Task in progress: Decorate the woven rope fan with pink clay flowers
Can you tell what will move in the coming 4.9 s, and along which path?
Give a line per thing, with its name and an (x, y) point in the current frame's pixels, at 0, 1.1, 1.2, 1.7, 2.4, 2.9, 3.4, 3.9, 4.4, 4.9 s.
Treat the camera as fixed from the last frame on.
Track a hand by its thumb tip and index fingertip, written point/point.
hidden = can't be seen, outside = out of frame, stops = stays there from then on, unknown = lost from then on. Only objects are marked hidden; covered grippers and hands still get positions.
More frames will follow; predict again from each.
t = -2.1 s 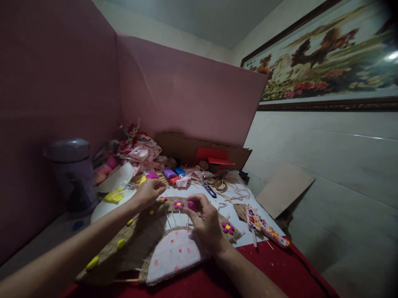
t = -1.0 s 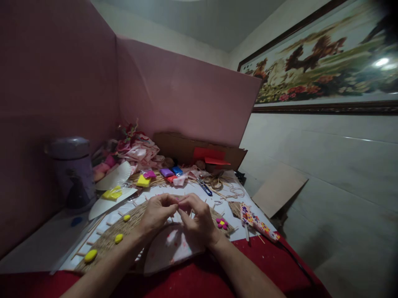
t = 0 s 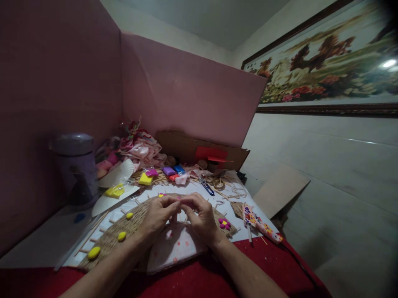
pink clay lump: hidden (179, 200) (178, 201) (179, 199) (181, 201) (190, 200) (198, 199) (197, 200) (194, 200) (192, 196)
left hand: (184, 201)/(184, 205) (179, 197)/(179, 206) (179, 197)/(179, 206) (181, 201)/(182, 207) (182, 203)/(181, 204) (183, 204)/(182, 204) (180, 200)/(177, 199) (177, 198)/(174, 198) stops
right hand: (185, 205)/(181, 203) (183, 204)/(182, 203) (181, 208)/(180, 204) (183, 206)/(179, 205) (184, 205)/(182, 206) (184, 205)/(182, 208) (198, 195)/(197, 194) (197, 192)/(194, 199) (197, 198)/(193, 197) (192, 193)/(190, 191)

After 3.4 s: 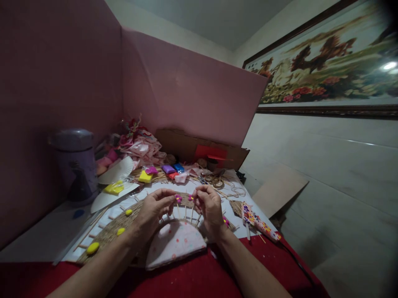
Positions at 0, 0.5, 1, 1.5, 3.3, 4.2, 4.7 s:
left hand: (179, 197)/(176, 196) (176, 196)/(174, 195) (176, 196)/(173, 196) (175, 195)/(173, 195) (157, 178)/(156, 180) (162, 180)/(158, 181) (158, 191)/(157, 188)
right hand: (197, 192)/(196, 192) (196, 189)/(193, 196) (196, 195)/(192, 195) (191, 191)/(189, 189) (193, 192)/(191, 191) (191, 197)/(187, 196) (189, 200)/(183, 201)

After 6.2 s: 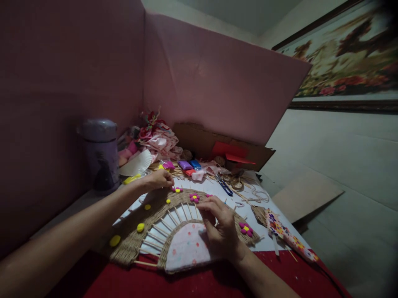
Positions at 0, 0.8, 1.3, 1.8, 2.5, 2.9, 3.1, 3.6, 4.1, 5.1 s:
pink clay lump: hidden hidden hidden hidden hidden hidden hidden (203, 204) (203, 205) (200, 214)
left hand: (174, 186)/(173, 187) (174, 187)/(172, 188) (176, 185)/(174, 185) (179, 186)/(174, 186) (176, 184)/(173, 185) (179, 185)/(171, 188) (177, 185)/(169, 190) (206, 199)/(198, 206) (207, 206)/(202, 206) (201, 211)/(198, 213)
right hand: (205, 211)/(197, 211) (205, 210)/(197, 208) (206, 212)/(197, 209) (206, 211)/(198, 208) (206, 212)/(197, 209) (206, 210)/(199, 208) (205, 206)/(201, 198) (201, 207)/(202, 204) (201, 210)/(200, 204) (200, 215)/(196, 213)

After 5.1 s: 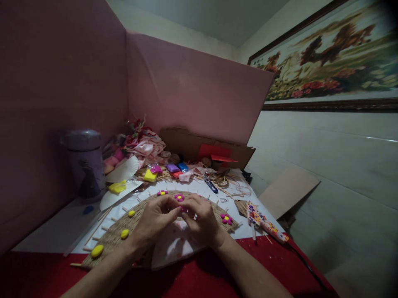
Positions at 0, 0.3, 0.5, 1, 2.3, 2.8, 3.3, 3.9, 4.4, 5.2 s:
pink clay lump: (182, 210) (181, 205) (197, 194) (180, 202) hidden hidden hidden hidden (180, 206) hidden
small pink clay petal: hidden hidden (171, 197) hidden hidden (178, 205) (177, 207) hidden hidden hidden
left hand: (182, 208)/(180, 210) (178, 203)/(173, 205) (173, 196)/(172, 192) (178, 202)/(177, 210) (173, 197)/(177, 205) (179, 206)/(180, 200) (180, 210)/(179, 203) (179, 201)/(173, 216) (151, 182)/(149, 182) (153, 189)/(153, 192)
right hand: (182, 212)/(179, 210) (183, 207)/(183, 208) (194, 194)/(192, 196) (180, 209)/(179, 201) (190, 197)/(186, 202) (188, 199)/(186, 201) (187, 200)/(183, 201) (178, 212)/(176, 208) (180, 208)/(181, 209) (173, 195)/(174, 196)

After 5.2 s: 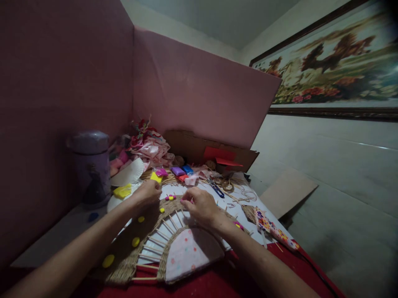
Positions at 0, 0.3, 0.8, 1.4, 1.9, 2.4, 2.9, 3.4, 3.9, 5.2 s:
left hand: (160, 194)/(160, 196) (166, 194)/(172, 190) (167, 194)/(173, 191) (169, 191)/(173, 191) (169, 191)/(173, 191) (169, 192)/(173, 191) (169, 192)/(173, 191) (169, 192)/(173, 192) (169, 192)/(173, 192) (193, 204)/(191, 203)
right hand: (183, 201)/(184, 202) (177, 200)/(177, 199) (175, 200)/(175, 199) (183, 200)/(178, 203) (181, 203)/(177, 205) (180, 202)/(174, 203) (180, 203)/(173, 201) (179, 203)/(175, 203) (188, 198)/(178, 191) (192, 204)/(189, 202)

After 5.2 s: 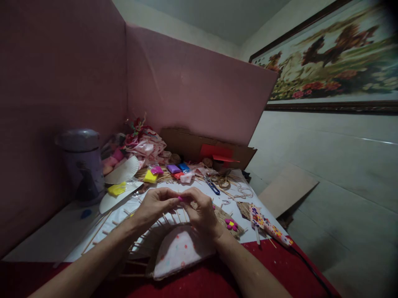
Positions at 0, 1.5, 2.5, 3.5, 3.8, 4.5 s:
left hand: (183, 200)/(182, 200) (169, 184)/(170, 192) (170, 187)/(172, 196) (169, 186)/(170, 187) (167, 187)/(161, 191) (166, 197)/(166, 196)
right hand: (183, 201)/(180, 199) (188, 191)/(185, 190) (188, 192)/(187, 201) (185, 195)/(182, 202) (185, 196)/(186, 206) (184, 198)/(183, 206)

